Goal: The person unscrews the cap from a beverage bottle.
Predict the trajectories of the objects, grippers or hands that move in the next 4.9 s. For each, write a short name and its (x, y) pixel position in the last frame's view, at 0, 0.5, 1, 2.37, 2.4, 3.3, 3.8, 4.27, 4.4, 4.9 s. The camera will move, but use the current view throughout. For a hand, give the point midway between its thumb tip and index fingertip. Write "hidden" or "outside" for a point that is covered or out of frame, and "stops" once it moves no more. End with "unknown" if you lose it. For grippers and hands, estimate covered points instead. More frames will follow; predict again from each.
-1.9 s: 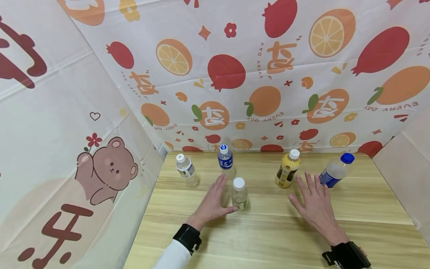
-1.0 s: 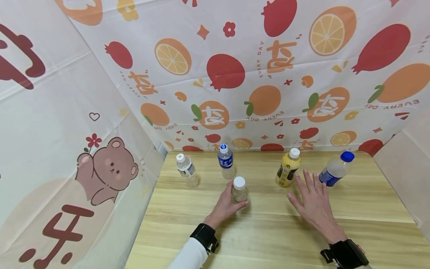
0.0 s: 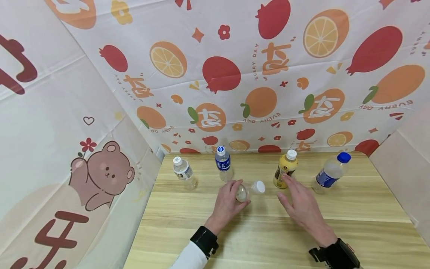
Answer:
small clear bottle: (243, 193) (246, 196) (248, 197) (249, 201) (249, 201) (249, 201) (247, 201) stops
wide white bottle cap: (259, 188) (265, 190) (267, 191) (268, 193) (268, 193) (266, 194) (265, 195) (265, 195) (264, 194) (267, 191)
left hand: (245, 195) (250, 198) (251, 199) (253, 203) (254, 203) (252, 204) (251, 203) (251, 203) (250, 203) (250, 200)
right hand: (280, 187) (269, 191) (265, 192) (264, 195) (264, 195) (262, 197) (262, 197) (262, 199) (261, 197) (263, 192)

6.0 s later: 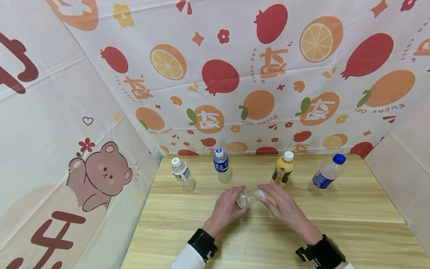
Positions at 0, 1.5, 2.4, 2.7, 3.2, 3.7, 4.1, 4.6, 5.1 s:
wide white bottle cap: (261, 194) (264, 194) (263, 194) (263, 194) (265, 196) (266, 195) (272, 195) (275, 202) (276, 210)
left hand: (246, 201) (247, 204) (246, 203) (246, 203) (247, 205) (245, 204) (242, 204) (239, 204) (238, 204)
right hand: (259, 196) (261, 197) (261, 198) (261, 199) (259, 198) (262, 196) (268, 196) (272, 206) (274, 213)

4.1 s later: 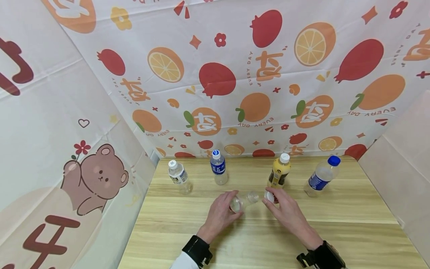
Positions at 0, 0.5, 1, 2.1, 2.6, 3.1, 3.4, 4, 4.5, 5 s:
small clear bottle: (238, 204) (235, 204) (234, 204) (233, 195) (240, 185) (242, 177) stops
wide white bottle cap: (269, 197) (272, 204) (272, 212) stops
left hand: (239, 206) (236, 207) (235, 207) (235, 197) (243, 186) (244, 178) (244, 177) (239, 181) (224, 194) (213, 200)
right hand: (265, 198) (269, 208) (271, 215) (272, 211) (278, 211) (279, 214) (279, 213) (281, 208) (292, 188) (289, 166)

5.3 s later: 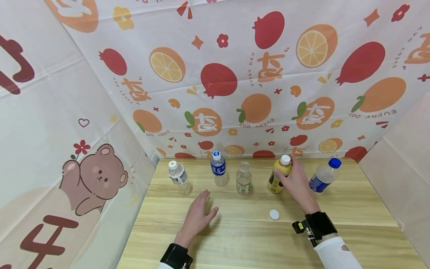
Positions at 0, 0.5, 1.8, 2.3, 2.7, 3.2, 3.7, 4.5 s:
yellow bottle with black label: (279, 176) (280, 176) (275, 189) (263, 192) (257, 193) (251, 195) (247, 197) (246, 198)
small white bottle cap: (286, 159) (286, 160) (297, 178) (286, 180) (275, 182) (270, 184) (268, 188) (267, 189)
left hand: (210, 203) (209, 203) (228, 201) (249, 198) (258, 195) (253, 196) (249, 199) (248, 201)
right hand: (284, 163) (283, 165) (288, 183) (275, 185) (265, 187) (265, 187) (267, 185) (264, 193)

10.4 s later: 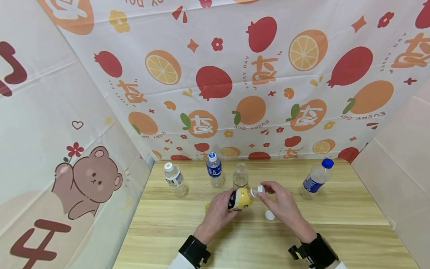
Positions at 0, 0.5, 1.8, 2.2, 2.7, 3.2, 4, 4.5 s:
yellow bottle with black label: (234, 200) (231, 200) (228, 200) (227, 200) (226, 200) (232, 198) (244, 199) (246, 201)
small white bottle cap: (261, 189) (270, 192) (284, 210) (284, 214) (284, 215) hidden hidden hidden
left hand: (236, 204) (233, 204) (231, 203) (230, 203) (229, 203) (235, 201) (246, 203) (246, 204)
right hand: (259, 191) (269, 195) (283, 213) (282, 219) (282, 219) (273, 202) (255, 197) (255, 198)

